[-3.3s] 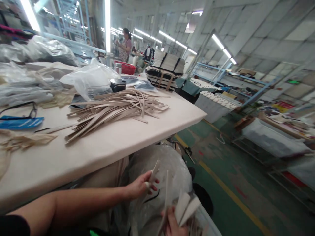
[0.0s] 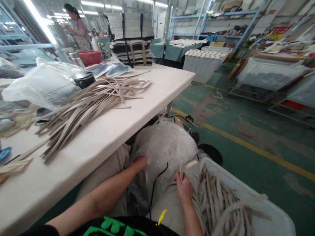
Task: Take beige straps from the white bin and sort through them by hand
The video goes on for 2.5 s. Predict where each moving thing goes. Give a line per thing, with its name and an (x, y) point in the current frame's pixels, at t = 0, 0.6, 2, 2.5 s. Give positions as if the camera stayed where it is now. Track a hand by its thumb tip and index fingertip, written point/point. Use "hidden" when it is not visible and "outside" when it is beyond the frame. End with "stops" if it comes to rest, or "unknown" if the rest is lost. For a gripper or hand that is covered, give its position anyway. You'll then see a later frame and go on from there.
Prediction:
bunch of beige straps: (183, 170) (167, 169) (158, 169) (154, 173)
clear plastic sleeve: hidden (157, 178) (144, 159) (146, 157)
left hand: (153, 159)/(151, 160) (158, 195)/(158, 197) (150, 158)/(150, 164) (147, 154)/(151, 160)
right hand: (177, 172)/(175, 174) (160, 172)/(157, 180) (150, 172)/(147, 181) (146, 177)/(143, 189)

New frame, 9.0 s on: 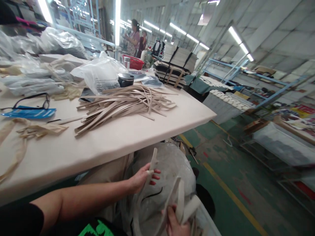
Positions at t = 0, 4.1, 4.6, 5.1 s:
bunch of beige straps: (183, 208) (181, 203) (179, 203) (177, 201)
right hand: (166, 200)/(163, 206) (174, 203)/(170, 202) (173, 203)/(169, 202) (172, 203)/(167, 202)

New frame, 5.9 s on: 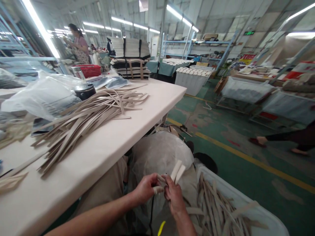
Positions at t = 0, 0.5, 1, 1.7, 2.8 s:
bunch of beige straps: (177, 173) (203, 158) (193, 149) (178, 144) (161, 188)
clear plastic sleeve: (162, 182) (177, 181) (173, 169) (166, 183) (152, 165)
left hand: (165, 192)/(163, 185) (168, 195)/(166, 195) (164, 187)/(161, 168) (168, 190)/(167, 192) (153, 161)/(153, 166)
right hand: (166, 175)/(162, 186) (187, 159)/(185, 162) (179, 153)/(178, 157) (170, 150)/(168, 155) (153, 194)/(150, 213)

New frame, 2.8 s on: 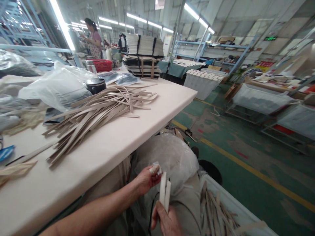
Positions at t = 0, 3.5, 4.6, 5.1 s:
bunch of beige straps: (165, 194) (173, 177) (166, 188) (175, 183)
beige strap: hidden (159, 162) (160, 167) (161, 185)
left hand: (159, 165)/(158, 170) (165, 171)/(166, 179) (165, 178)/(165, 182) (149, 157)/(155, 164)
right hand: (157, 200)/(152, 219) (165, 179)/(162, 192) (169, 186)/(164, 176) unknown

